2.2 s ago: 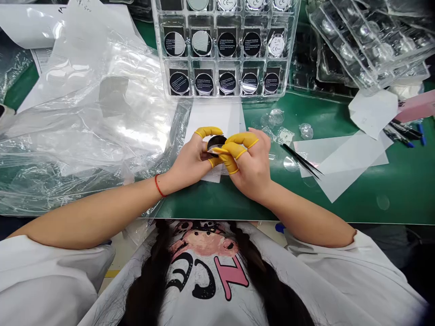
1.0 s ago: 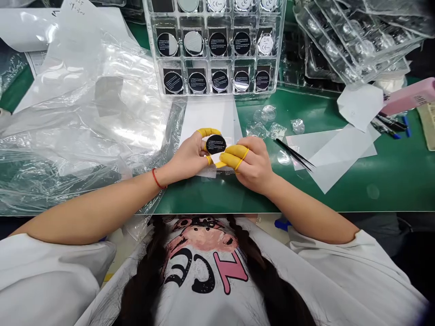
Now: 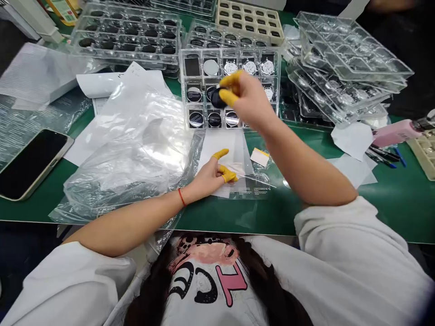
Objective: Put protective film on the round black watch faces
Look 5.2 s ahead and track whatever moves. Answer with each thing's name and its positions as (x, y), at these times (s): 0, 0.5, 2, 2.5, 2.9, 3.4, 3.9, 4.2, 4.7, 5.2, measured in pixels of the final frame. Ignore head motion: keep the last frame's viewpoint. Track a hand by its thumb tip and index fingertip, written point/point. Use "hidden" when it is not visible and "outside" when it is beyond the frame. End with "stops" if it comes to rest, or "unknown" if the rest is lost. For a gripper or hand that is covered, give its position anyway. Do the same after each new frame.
round black watch face: (219, 98) (192, 69) stops
round black watch face: (230, 68) (230, 68) (232, 185) (223, 169) (221, 166) (221, 167) (206, 146) (210, 151) (216, 157) (226, 167)
small white wiping cloth: hidden hidden hidden (224, 184) (223, 181) (229, 162) (249, 146) stops
clear protective film sheet: (246, 183) (240, 180) (265, 216) (251, 207) (243, 201) (244, 199) (250, 163) (246, 183) (249, 187) (248, 199)
left hand: (237, 175)/(227, 151) (234, 173)/(230, 155) (246, 207)/(248, 181) (233, 189)/(232, 162) (234, 184)/(230, 159) (237, 182)/(229, 158) (234, 164)/(221, 136) (235, 171)/(225, 142) (238, 175)/(228, 149) (241, 183)/(236, 159)
right hand: (220, 96)/(217, 88) (224, 55)/(226, 55) (254, 149)/(252, 143) (231, 178)/(228, 176) (231, 173)/(229, 173) (236, 160)/(234, 159) (265, 168)/(259, 150) (261, 164)/(255, 165) (253, 162)/(254, 163) (239, 163)/(242, 167)

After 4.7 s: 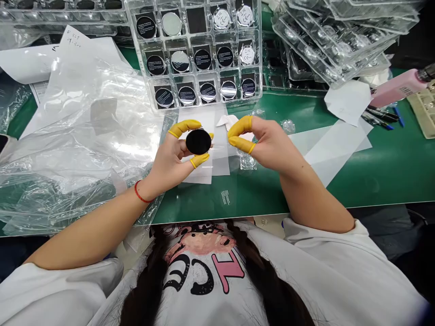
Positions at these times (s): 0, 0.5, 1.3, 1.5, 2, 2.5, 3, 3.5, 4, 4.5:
round black watch face: (198, 141) (210, 152) (210, 153) (210, 153) (206, 150) stops
small scraper card with yellow edge: hidden hidden hidden hidden (244, 133) (208, 139) (205, 149) (208, 164) (209, 160) (246, 133)
clear protective film sheet: (226, 170) (227, 183) (228, 184) (228, 185) (229, 180) (222, 189) (222, 190) (220, 192) (220, 193) (226, 183)
left hand: (212, 158)/(198, 128) (218, 167)/(212, 140) (218, 168)/(212, 141) (218, 168)/(212, 141) (214, 162)/(205, 140) (214, 162)/(208, 142) (215, 163)/(209, 140) (212, 167)/(209, 141) (215, 165)/(210, 141) (215, 164)/(209, 139)
right hand: (228, 140)/(231, 142) (210, 144)/(217, 148) (213, 144)/(216, 147) (212, 144)/(215, 147) (246, 136)/(252, 135) (210, 145)/(209, 143) (218, 147)/(208, 149) (220, 162)/(210, 164) (222, 155)/(209, 159) (248, 135)/(245, 123)

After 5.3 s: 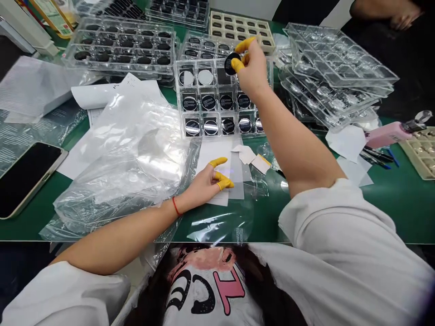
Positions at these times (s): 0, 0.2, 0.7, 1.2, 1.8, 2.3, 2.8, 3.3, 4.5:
round black watch face: (232, 63) (225, 77) stops
round black watch face: (244, 77) (244, 77) (235, 100) (228, 176) (226, 175) (224, 175) (224, 174) (225, 174) (221, 170)
small white wiping cloth: (245, 154) (245, 154) (245, 154) (245, 154) (243, 151) (219, 188) (224, 189) (232, 171) (255, 156)
clear protective film sheet: (230, 208) (230, 208) (229, 206) (247, 211) (247, 210) (236, 218) (236, 216) (237, 214) (243, 201)
left hand: (231, 182)/(225, 160) (231, 182)/(226, 162) (222, 164)/(226, 158) (236, 189)/(228, 156) (237, 188)/(228, 166) (232, 189)/(227, 167) (229, 189)/(226, 166) (234, 187)/(226, 166) (231, 183)/(220, 161)
right hand: (233, 65)/(234, 56) (235, 64)/(234, 62) (232, 107)/(233, 102) (231, 176)/(230, 168) (241, 149)/(240, 146) (227, 184)/(219, 182) (231, 187)/(221, 188) (239, 169)/(227, 168) (233, 174)/(231, 174)

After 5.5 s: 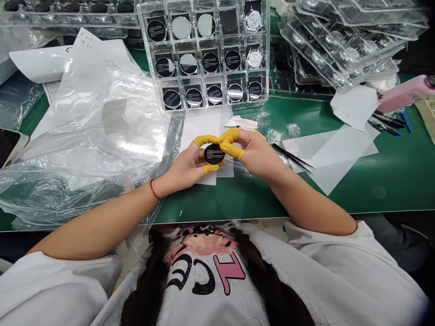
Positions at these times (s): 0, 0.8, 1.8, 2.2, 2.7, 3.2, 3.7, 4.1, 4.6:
small scraper card with yellow edge: (255, 136) (255, 136) (255, 133) (210, 151) (223, 135) (214, 168) (213, 163) (211, 157) (212, 139)
clear protective film sheet: (231, 190) (230, 190) (233, 184) (226, 195) (230, 191) (226, 198) stops
right hand: (218, 147)/(222, 150) (218, 146)/(222, 150) (254, 135)/(261, 136) (216, 156)/(217, 159) (224, 141)/(223, 139) (227, 163)/(220, 168) (220, 165)/(216, 161) (221, 162)/(215, 161) (221, 143)/(216, 144)

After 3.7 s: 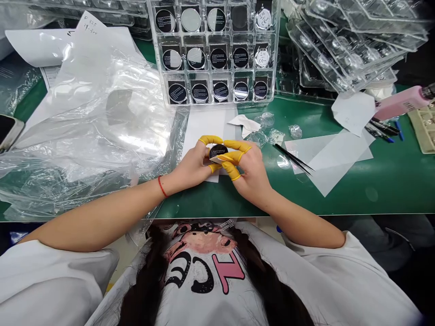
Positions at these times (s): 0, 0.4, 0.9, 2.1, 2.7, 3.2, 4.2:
round black watch face: (218, 153) (217, 152) (215, 151) hidden (241, 17) stops
round black watch face: (264, 18) (264, 18) (264, 18) hidden (261, 16) (214, 144) (216, 152)
small scraper card with yellow edge: (219, 159) (217, 154) (219, 136) (258, 130) stops
clear protective film sheet: (228, 196) (227, 195) (227, 194) (222, 181) (224, 183) (233, 186) (227, 194)
left hand: (223, 166)/(220, 145) (222, 165)/(219, 144) (224, 164)/(219, 142) (223, 156)/(217, 133) (224, 156)/(224, 138) (222, 146)/(217, 133) (227, 165)/(220, 140)
right hand: (225, 162)/(221, 158) (226, 159)/(220, 157) (226, 140)/(221, 141) unknown

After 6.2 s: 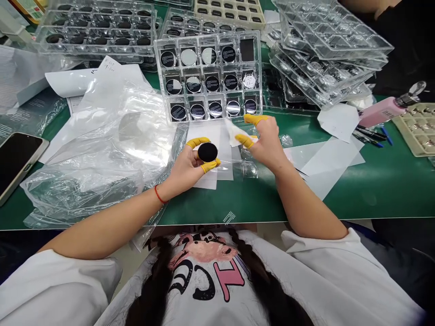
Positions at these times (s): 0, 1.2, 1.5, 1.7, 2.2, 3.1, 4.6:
round black watch face: (207, 152) (201, 144) (202, 145) (203, 145) (202, 150) (178, 186) (98, 246)
clear protective film sheet: (231, 184) (231, 162) (233, 155) (236, 152) (294, 157) (313, 165) (313, 165)
left hand: (222, 163)/(207, 143) (213, 154)/(198, 133) (217, 159)/(201, 136) (217, 160)/(201, 137) (215, 160)/(203, 142) (192, 196)/(177, 173) (108, 258)/(101, 230)
right hand: (232, 138)/(236, 125) (243, 134)/(243, 129) (250, 127)/(251, 124) (247, 128)/(245, 128) (311, 133)/(307, 129) (287, 193)/(271, 186) (134, 165)/(132, 159)

